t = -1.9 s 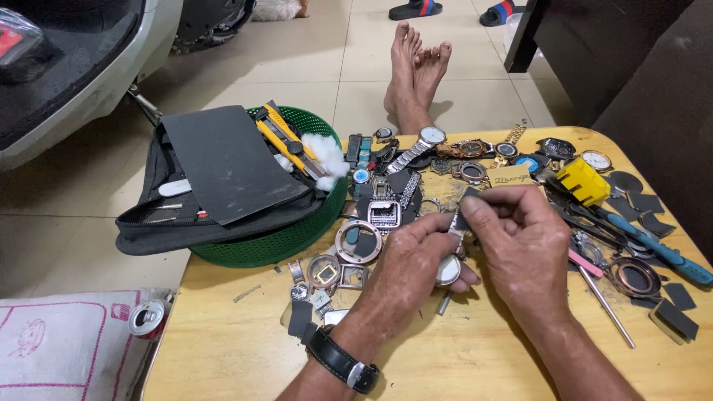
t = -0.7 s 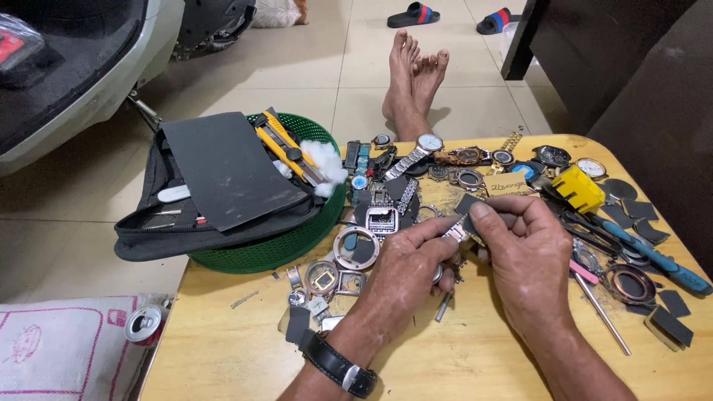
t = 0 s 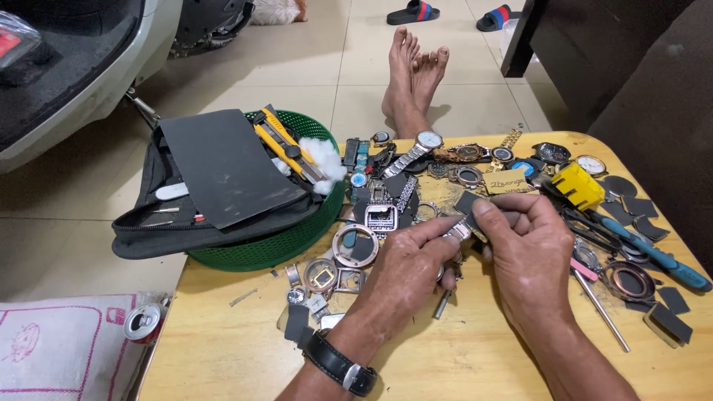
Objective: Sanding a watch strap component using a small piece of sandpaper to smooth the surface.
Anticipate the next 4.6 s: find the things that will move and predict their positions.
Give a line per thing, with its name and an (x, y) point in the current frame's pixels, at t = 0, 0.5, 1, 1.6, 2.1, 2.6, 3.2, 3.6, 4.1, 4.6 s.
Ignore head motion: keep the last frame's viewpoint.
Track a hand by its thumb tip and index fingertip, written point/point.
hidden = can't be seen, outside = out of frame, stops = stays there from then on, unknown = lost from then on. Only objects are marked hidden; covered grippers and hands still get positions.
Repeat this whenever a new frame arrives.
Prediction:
silver metal-band watch: (453, 239) (454, 240) (453, 238) (450, 233) (452, 237) (450, 233) (450, 237) (446, 238) (444, 235) (442, 230)
small dark sandpaper pad: (476, 219) (473, 221) (472, 221) (469, 224) (469, 223) (460, 226) (461, 225) (449, 223) (448, 224) (451, 216)
left hand: (454, 244)/(463, 222) (452, 245)/(463, 226) (447, 245)/(458, 224) (443, 238)/(452, 219) (452, 240)/(465, 233) (449, 235)/(461, 236) (444, 238)/(456, 243) (444, 238)/(454, 244) (443, 239)/(451, 246) (440, 233)/(451, 234)
right hand: (484, 212)/(492, 201) (479, 214)/(488, 203) (475, 203)/(487, 202) (474, 207)/(485, 203) (476, 215)/(485, 206) (466, 232)/(471, 206) (467, 226)/(472, 203) (456, 231)/(464, 209) stops

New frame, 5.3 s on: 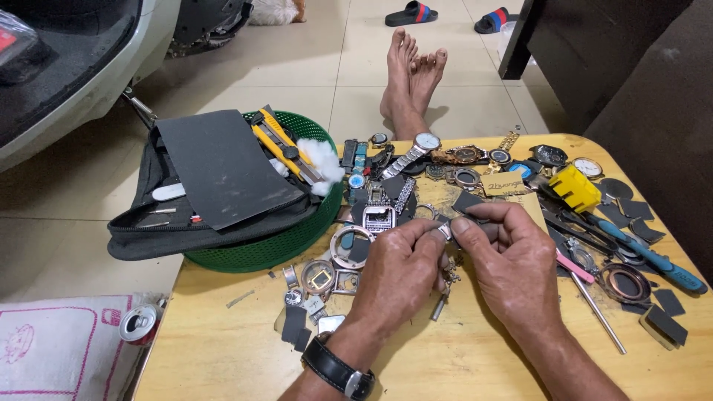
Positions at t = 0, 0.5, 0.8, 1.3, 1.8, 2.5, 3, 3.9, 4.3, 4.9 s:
silver metal-band watch: (444, 236) (448, 245) (448, 243) (451, 242) (455, 239) (451, 241) (445, 257) (440, 245) (442, 250) (437, 250)
small dark sandpaper pad: (455, 225) (457, 229) (464, 223) (456, 224) (466, 221) (450, 226) (445, 225) (451, 222) (446, 226) (446, 236)
left hand: (441, 239)/(454, 242) (445, 250)/(465, 238) (438, 242)/(451, 235) (444, 237)/(452, 230) (449, 248)/(462, 247) (448, 243)/(458, 246) (443, 243)/(456, 247) (426, 241)/(445, 224) (435, 248)/(427, 196) (432, 255)/(424, 197)
right hand: (460, 232)/(470, 215) (462, 227)/(474, 216) (474, 212)/(486, 206) (462, 217)/(478, 206) (472, 223)/(484, 203) (460, 232)/(473, 198) (453, 233)/(464, 200) (460, 214)/(471, 212) (458, 225)/(466, 222) (453, 234)/(460, 229)

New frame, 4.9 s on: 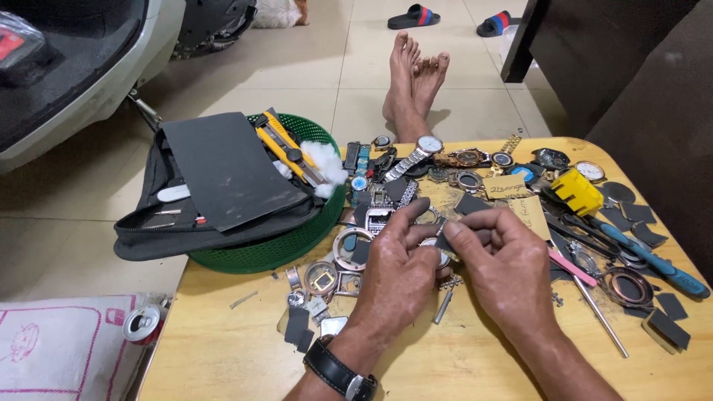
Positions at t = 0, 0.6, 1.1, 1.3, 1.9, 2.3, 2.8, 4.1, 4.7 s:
small dark sandpaper pad: (446, 238) (451, 232) (454, 229) (452, 237) (456, 236) (458, 235) (463, 232) (453, 234) (451, 230)
left hand: (432, 257)/(424, 199) (435, 255)/(427, 203) (434, 257)/(431, 208) (431, 256)/(423, 207) (433, 258)/(428, 204) (432, 259)/(440, 212) (440, 251)/(438, 212) (442, 252)/(450, 220) (440, 254)/(428, 210)
right hand: (453, 236)/(460, 230) (462, 226)/(466, 220) (461, 224)/(466, 218) (460, 226)/(457, 221) (462, 231)/(463, 219) (466, 230)/(469, 224) (468, 228)/(469, 219) (462, 225)/(466, 217) (461, 223)/(469, 212)

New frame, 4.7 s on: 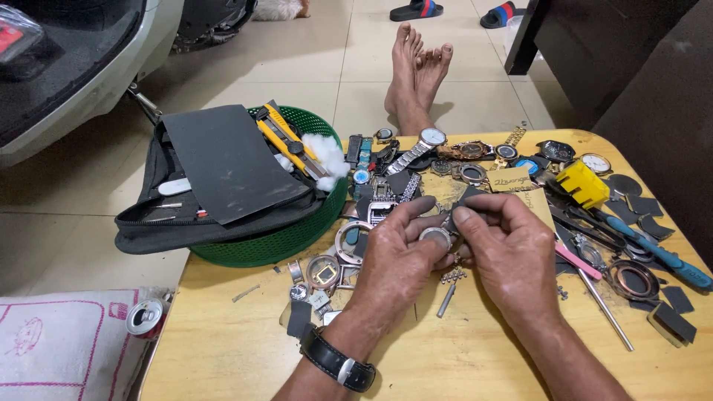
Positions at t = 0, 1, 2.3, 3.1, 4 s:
silver metal-band watch: (436, 237) (430, 236) (447, 239) (444, 252) (441, 252)
left hand: (442, 246)/(430, 202) (444, 242)/(438, 201) (444, 252)/(465, 213) (438, 238)/(456, 232) (436, 233)/(452, 218)

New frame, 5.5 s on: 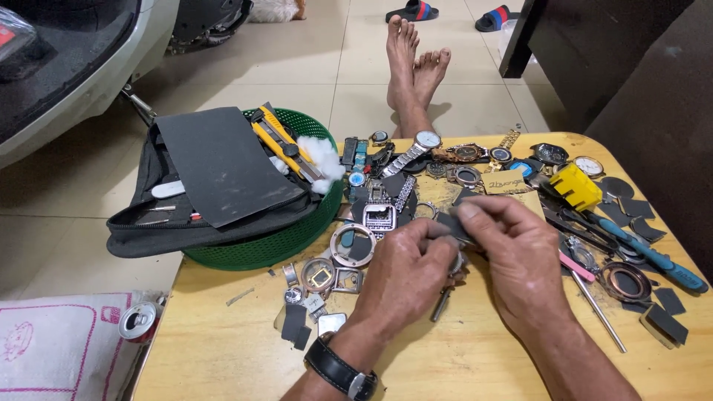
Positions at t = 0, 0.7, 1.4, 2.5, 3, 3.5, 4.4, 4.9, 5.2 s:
silver metal-band watch: (455, 260) (447, 235) (449, 250) (446, 245) (443, 247) (446, 245) (441, 244) stops
small dark sandpaper pad: (453, 225) (445, 222) (454, 227) (471, 222) (459, 233) (480, 221) (469, 232) (463, 236) (458, 238)
left hand: (450, 247)/(458, 248) (444, 242)/(449, 215) (441, 240)/(435, 203) (452, 255)/(453, 230) (460, 260)/(462, 240) (463, 260)/(463, 238) (460, 258)/(464, 239) (457, 256)/(460, 232) (451, 254)/(457, 230)
right hand: (467, 218)/(464, 204) (452, 232)/(461, 200) (457, 210)/(461, 219) (478, 218)/(479, 200) (461, 230)/(472, 198) (484, 204)/(495, 194) (473, 223)/(480, 193) (473, 222)/(477, 195) (464, 228)/(478, 188)

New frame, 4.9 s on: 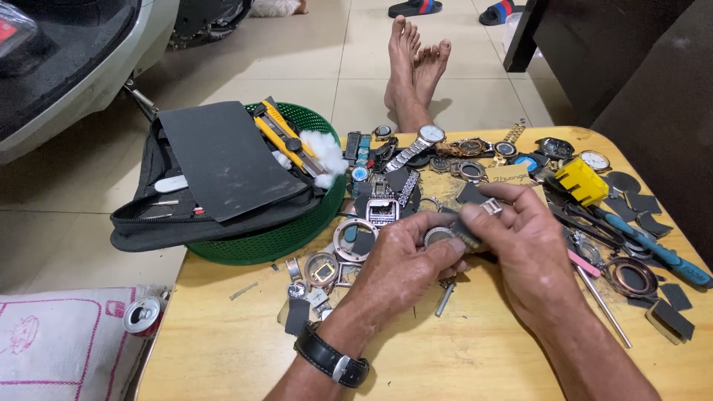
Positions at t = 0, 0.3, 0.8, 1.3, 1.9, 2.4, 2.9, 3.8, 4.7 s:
small dark sandpaper pad: (465, 231) (461, 232) (462, 223) (483, 213) (501, 211) (466, 227) (494, 213) (485, 214) (455, 226)
left hand: (459, 250)/(463, 227) (453, 249)/(459, 224) (454, 249)/(447, 211) (458, 242)/(450, 208) (466, 250)/(471, 239) (458, 244)/(464, 226) (463, 244)/(468, 230) (455, 230)/(463, 225) (445, 232)/(462, 224)
right hand: (475, 216)/(480, 189) (466, 222)/(480, 182) (469, 220)/(488, 180) (487, 204)/(495, 183) (506, 196)/(507, 186) (474, 217)/(484, 181) (500, 198)/(501, 183) (491, 200)/(495, 189) (459, 216)/(468, 203)

